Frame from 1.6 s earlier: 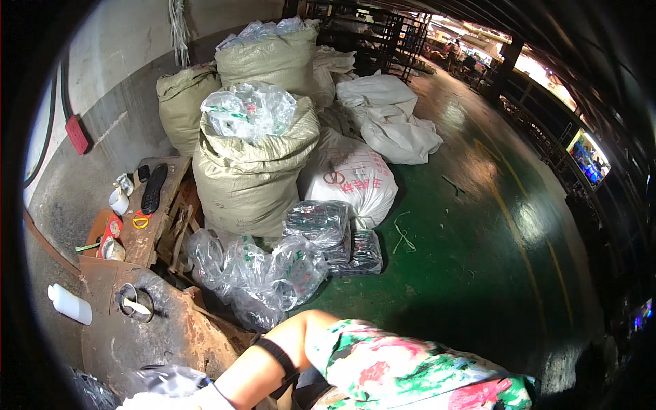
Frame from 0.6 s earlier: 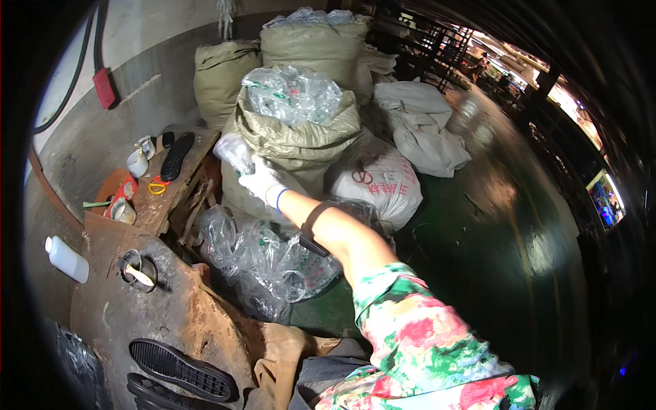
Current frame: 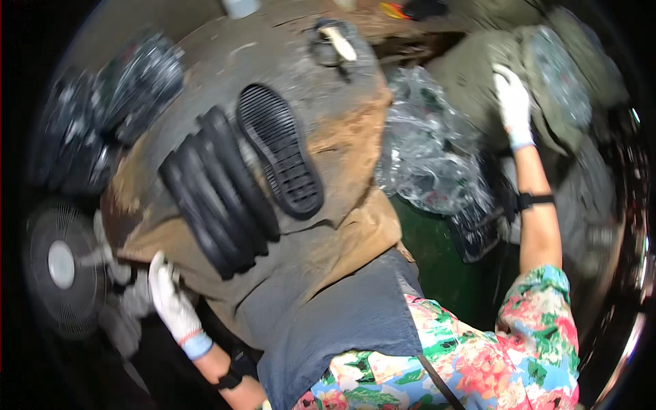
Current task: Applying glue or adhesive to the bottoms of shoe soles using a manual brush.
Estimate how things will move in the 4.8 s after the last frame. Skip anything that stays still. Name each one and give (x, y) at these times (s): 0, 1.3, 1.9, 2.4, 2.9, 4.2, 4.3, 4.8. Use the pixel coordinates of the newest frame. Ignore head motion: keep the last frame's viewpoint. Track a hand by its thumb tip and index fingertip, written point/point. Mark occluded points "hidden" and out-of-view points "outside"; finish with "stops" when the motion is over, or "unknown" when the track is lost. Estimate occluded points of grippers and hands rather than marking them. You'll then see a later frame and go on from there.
glue brush with pale wooden handle: (337, 43) (349, 9) (354, 38) (364, 30) (352, 20) (286, 187) (287, 144) (304, 100)
black rubber shoe sole: (193, 218) (160, 232) (147, 245) (144, 215) (188, 163) (212, 153) (217, 159) (241, 168)
left hand: (163, 266)/(161, 252) (166, 255)/(158, 242) (145, 286)/(153, 234) (136, 253)/(164, 194) (162, 183)/(210, 149) (177, 175)/(200, 147) (200, 186)/(201, 145) (210, 192)/(238, 166)
right hand: (493, 80)/(493, 70) (365, 14)/(357, 7) (346, 35)/(351, 44) (355, 28)/(350, 27) (353, 35)/(354, 29) (265, 206)/(255, 187) (261, 173)/(253, 159) (283, 111)/(277, 104)

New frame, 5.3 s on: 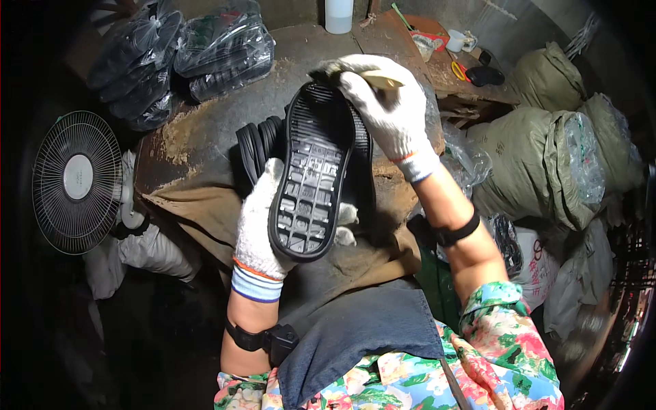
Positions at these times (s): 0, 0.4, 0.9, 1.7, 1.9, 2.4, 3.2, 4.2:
glue brush with pale wooden handle: (359, 77) (339, 132) (316, 184) (317, 181) (307, 162) (331, 171) (315, 67) (300, 229)
black rubber shoe sole: (313, 172) (301, 173) (293, 157) (254, 149) (255, 143) (277, 153) (298, 166) (272, 164)
left hand: (265, 165)/(325, 164) (259, 172)/(316, 170) (265, 180)/(304, 160) (206, 178)/(232, 155) (224, 189)/(241, 169) (258, 178)/(271, 160) (254, 177)/(319, 169) (235, 185)/(275, 165)
right hand: (345, 81)/(345, 71) (333, 138)/(326, 123) (310, 199)/(294, 186) (295, 196)/(292, 179) (287, 190)/(286, 171) (314, 175)/(307, 166) (299, 75)/(298, 59) (294, 241)/(273, 231)

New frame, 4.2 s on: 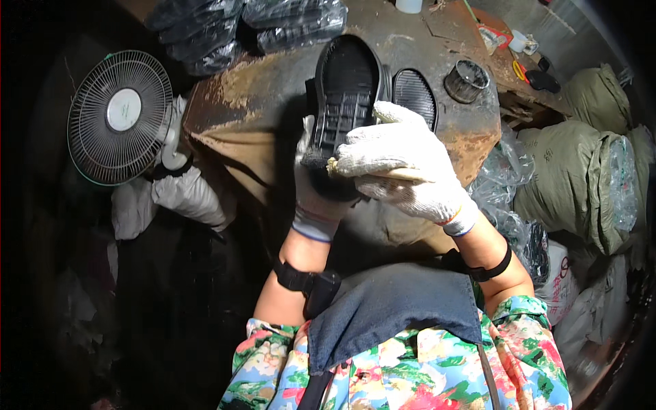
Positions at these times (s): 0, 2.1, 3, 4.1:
glue brush with pale wooden handle: (369, 171) (458, 82) (509, 78) (510, 83)
black rubber shoe sole: (322, 95) (322, 95) (305, 175) (334, 68)
left hand: (302, 126)/(348, 111) (266, 164)/(261, 151) (331, 136)/(337, 135) (279, 99)/(357, 82)
right hand: (360, 183)/(342, 167) (471, 93)/(464, 81) (508, 79)/(504, 72) (511, 92)/(511, 82)

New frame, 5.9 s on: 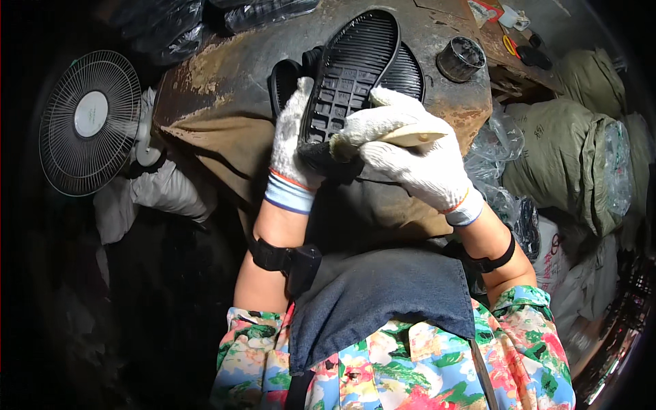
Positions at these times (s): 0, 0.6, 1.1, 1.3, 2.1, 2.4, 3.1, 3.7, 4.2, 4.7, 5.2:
glue brush with pale wooden handle: (377, 140) (430, 89) (431, 85) (449, 48) (419, 47) (378, 95) (366, 123) (386, 11) (393, 78) (409, 60) (400, 37)
black rubber shoe sole: (346, 90) (363, 98) (361, 111) (377, 115) (367, 115) (356, 109) (316, 74) (323, 88) (321, 86) (337, 100) (334, 109)
left hand: (340, 102)/(349, 91) (315, 95)/(341, 83) (311, 99)/(378, 113) (327, 105)/(395, 115) (324, 105)/(388, 101) (317, 103)/(371, 95) (257, 89)/(309, 79) (280, 83)/(323, 78) (276, 101)/(311, 89) (295, 113)/(346, 109) (283, 112)/(352, 96)
right hand: (364, 156)/(357, 140) (411, 99)/(406, 86) (417, 83)/(418, 71) (436, 46)/(436, 40) (404, 50)/(402, 41) (367, 108)/(359, 92) (345, 137)/(342, 121) (366, 24)/(373, 12) (372, 79)/(368, 72) (399, 54)/(402, 50) (383, 37)/(380, 29)

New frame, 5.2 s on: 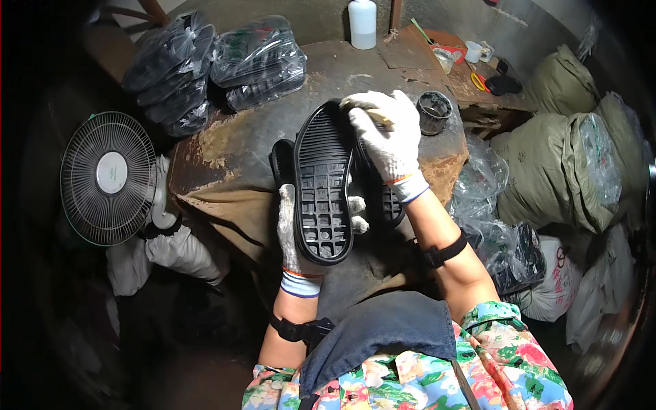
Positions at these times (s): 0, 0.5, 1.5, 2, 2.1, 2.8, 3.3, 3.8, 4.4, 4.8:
glue brush with pale wooden handle: (367, 113) (346, 124) (340, 224) (342, 193) (384, 161) (412, 130) (449, 103) (430, 106) (407, 90) (381, 124)
black rubber shoe sole: (324, 182) (327, 187) (269, 152) (315, 219) (330, 225) hidden hidden hidden hidden hidden
black rubber shoe sole: (282, 164) (282, 164) (282, 164) (282, 164) (282, 164) (282, 164) (277, 197) (251, 180) (322, 160) (351, 191)
left hand: (283, 189)/(336, 171) (289, 184)/(343, 173) (220, 200)/(283, 155) (302, 216)/(300, 200) (327, 221)/(327, 204) (179, 340)/(182, 303) (292, 214)/(278, 211) (234, 208)/(235, 193) (291, 169)/(342, 162) (310, 181)/(359, 181)
right hand: (354, 116)/(350, 109) (337, 131)/(331, 123) (340, 230)/(331, 218) (335, 209)/(329, 198) (377, 170)/(372, 158) (405, 136)/(392, 127) (443, 107)/(441, 97) (421, 107)/(423, 106) (406, 104)/(404, 93) (377, 123)/(369, 115)

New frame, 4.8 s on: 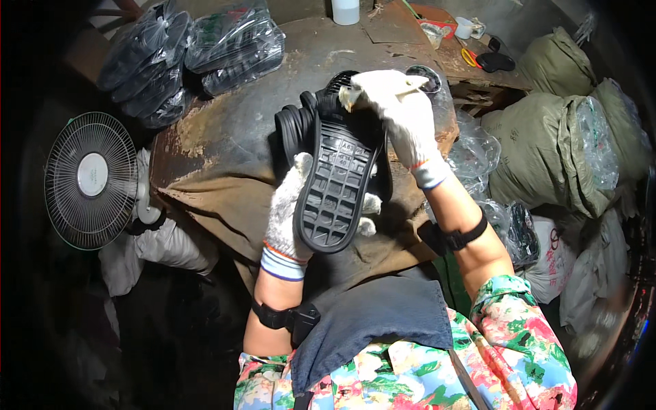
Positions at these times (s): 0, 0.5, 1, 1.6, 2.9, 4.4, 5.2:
glue brush with pale wooden handle: (374, 92) (361, 201) (394, 85) (351, 70) (332, 228) (385, 100) (422, 84)
black rubber shoe sole: (339, 169) (300, 135) (327, 151) (321, 163) (263, 153) hidden hidden
black rubber shoe sole: (288, 133) (288, 133) (288, 133) (288, 133) (288, 133) (288, 133) (265, 203)
left hand: (295, 158)/(350, 157) (266, 137)/(311, 135) (299, 154)/(325, 143) (279, 154)/(334, 147) (231, 161)/(284, 145) (228, 227)/(214, 217) (252, 170)/(263, 154)
right hand: (369, 92)/(360, 83) (352, 205)/(357, 167) (379, 93)/(379, 86) (339, 75)/(339, 66) (343, 236)/(320, 230) (394, 107)/(387, 96) (413, 91)/(415, 88)

